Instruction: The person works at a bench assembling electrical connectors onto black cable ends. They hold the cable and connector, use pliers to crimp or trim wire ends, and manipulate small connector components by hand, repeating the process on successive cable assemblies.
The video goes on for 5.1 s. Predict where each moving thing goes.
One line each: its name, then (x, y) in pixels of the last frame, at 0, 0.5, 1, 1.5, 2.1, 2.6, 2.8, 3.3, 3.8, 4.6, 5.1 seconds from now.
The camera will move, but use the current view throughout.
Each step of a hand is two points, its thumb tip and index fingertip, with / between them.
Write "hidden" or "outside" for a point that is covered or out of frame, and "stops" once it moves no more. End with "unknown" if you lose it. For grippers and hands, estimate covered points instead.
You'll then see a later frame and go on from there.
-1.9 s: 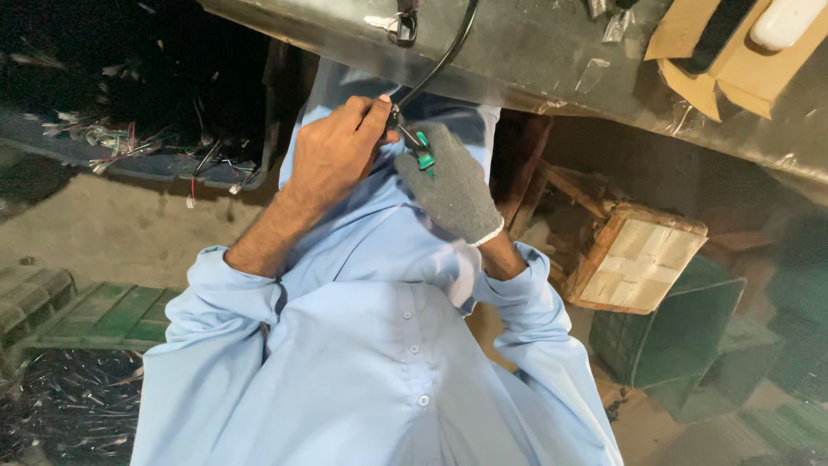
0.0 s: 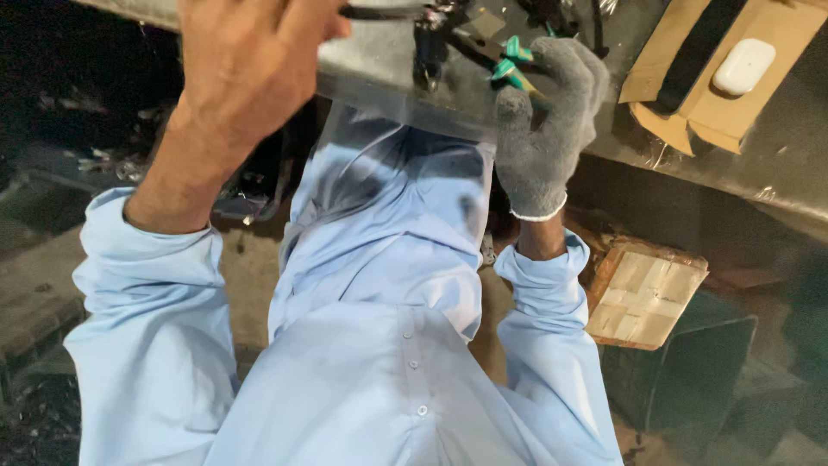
green-handled needle-nose pliers: (510, 65) (512, 61) (512, 61) (512, 61) (512, 61) (512, 61) (512, 61) (512, 61) (512, 61) (426, 179) (430, 177)
black cable assembly with switch: hidden (518, 87) (525, 121) (409, 169) (477, 128) (557, 180) (569, 159) (514, 122) (508, 119) (477, 115) (482, 134)
right hand: (498, 84)/(538, 47) (516, 109)/(490, 89) (492, 148)/(468, 148) (422, 189)/(420, 174) (451, 163)/(444, 159) (428, 192)/(435, 169) (433, 196)/(447, 175) (436, 186)/(444, 170) (435, 166)/(436, 165) (409, 183)/(426, 158) (420, 174)/(420, 154)

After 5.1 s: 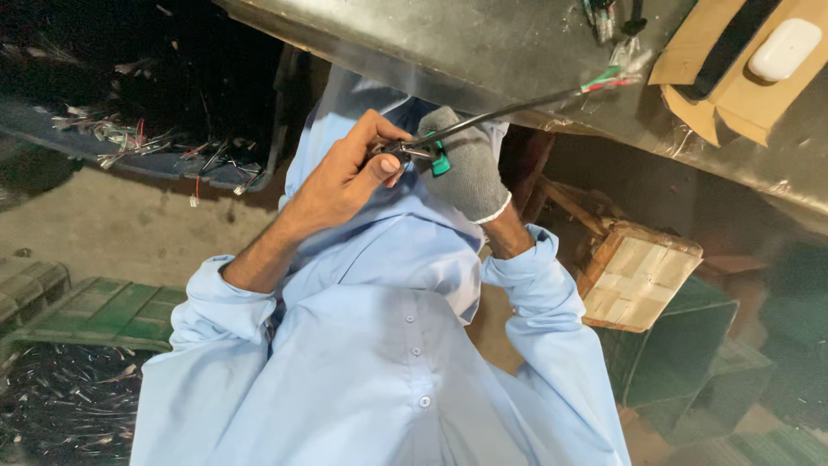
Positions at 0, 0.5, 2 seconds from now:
black cable assembly with switch: (498, 113) (488, 80) (503, 75)
left hand: (400, 159)/(402, 142) (409, 156)/(388, 118) (413, 161)/(397, 127)
right hand: (425, 151)/(427, 130) (408, 171)/(430, 158) (421, 161)/(429, 133)

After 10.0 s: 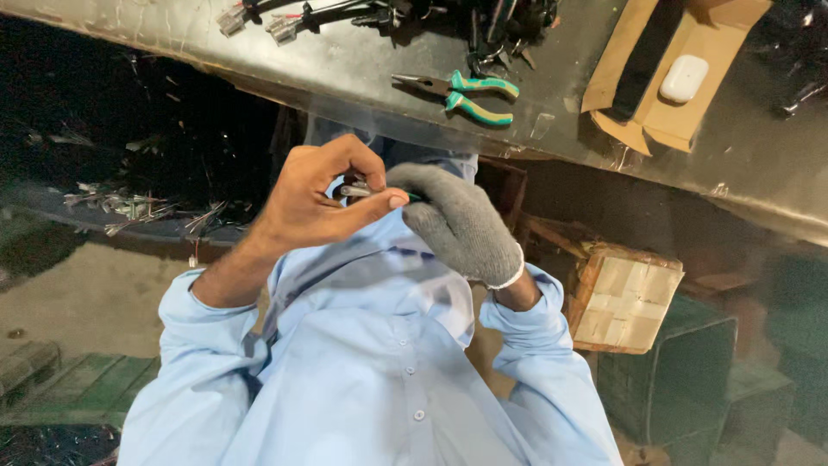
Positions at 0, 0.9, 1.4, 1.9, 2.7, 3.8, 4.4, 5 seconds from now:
green-handled needle-nose pliers: (459, 93) (459, 93) (459, 93) (459, 93) (412, 186) (413, 196) (404, 185) (421, 192)
black cable assembly with switch: (411, 197) (479, 178) (504, 174) (476, 154) (466, 155) (452, 125) (456, 123) (466, 135)
left hand: (383, 198)/(355, 184) (402, 198)/(401, 186) (416, 201)/(423, 185) (412, 194)/(415, 177) (395, 199)/(389, 176) (393, 183)/(379, 154) (393, 176)/(377, 142) (402, 180)/(390, 147)
right hand: (410, 211)/(405, 181) (406, 199)/(407, 179) (423, 200)/(430, 189) (421, 187)/(427, 179) (401, 194)/(407, 168) (394, 204)/(411, 196) (388, 190)/(402, 181) (403, 200)/(416, 186)

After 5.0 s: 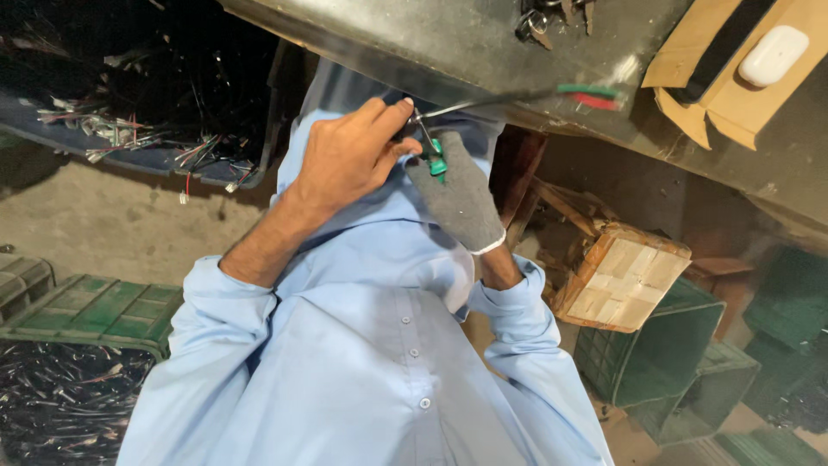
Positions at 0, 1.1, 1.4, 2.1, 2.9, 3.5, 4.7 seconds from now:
green-handled needle-nose pliers: (436, 158) (518, 47) stops
black cable assembly with switch: hidden hidden outside (573, 95) (447, 146) (499, 97) (508, 139)
right hand: (415, 164)/(430, 149) (479, 57)/(529, 18) (568, 96)/(626, 17) (583, 104)/(541, 110) (451, 162)/(446, 138) (447, 135)/(441, 131) (428, 159)/(437, 143)

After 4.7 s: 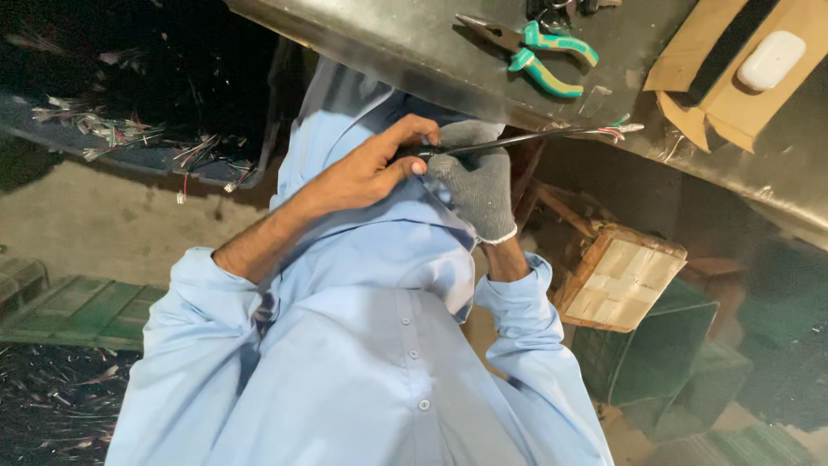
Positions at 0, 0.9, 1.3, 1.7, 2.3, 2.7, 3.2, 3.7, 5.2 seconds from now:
green-handled needle-nose pliers: (530, 52) (485, 160) (436, 153) (437, 162) (428, 162) (426, 159) (422, 149) (436, 158) (530, 60)
black cable assembly with switch: (511, 141) (496, 87) (496, 133) (496, 90) (485, 85) (492, 83) (486, 95) (488, 103) hidden
left hand: (424, 165)/(436, 139) (415, 159)/(397, 113) (404, 165)/(399, 145) (412, 155)/(394, 119) (406, 148)/(388, 112) (406, 141)/(395, 104) (406, 140)/(394, 94) (423, 148)/(411, 106) outside
right hand: (431, 161)/(440, 144) (456, 144)/(470, 138) (432, 156)/(428, 131) (415, 169)/(437, 154) (406, 170)/(424, 153) (404, 165)/(425, 159) (399, 150)/(413, 133) (416, 168)/(431, 143) (599, 92)/(652, 16)

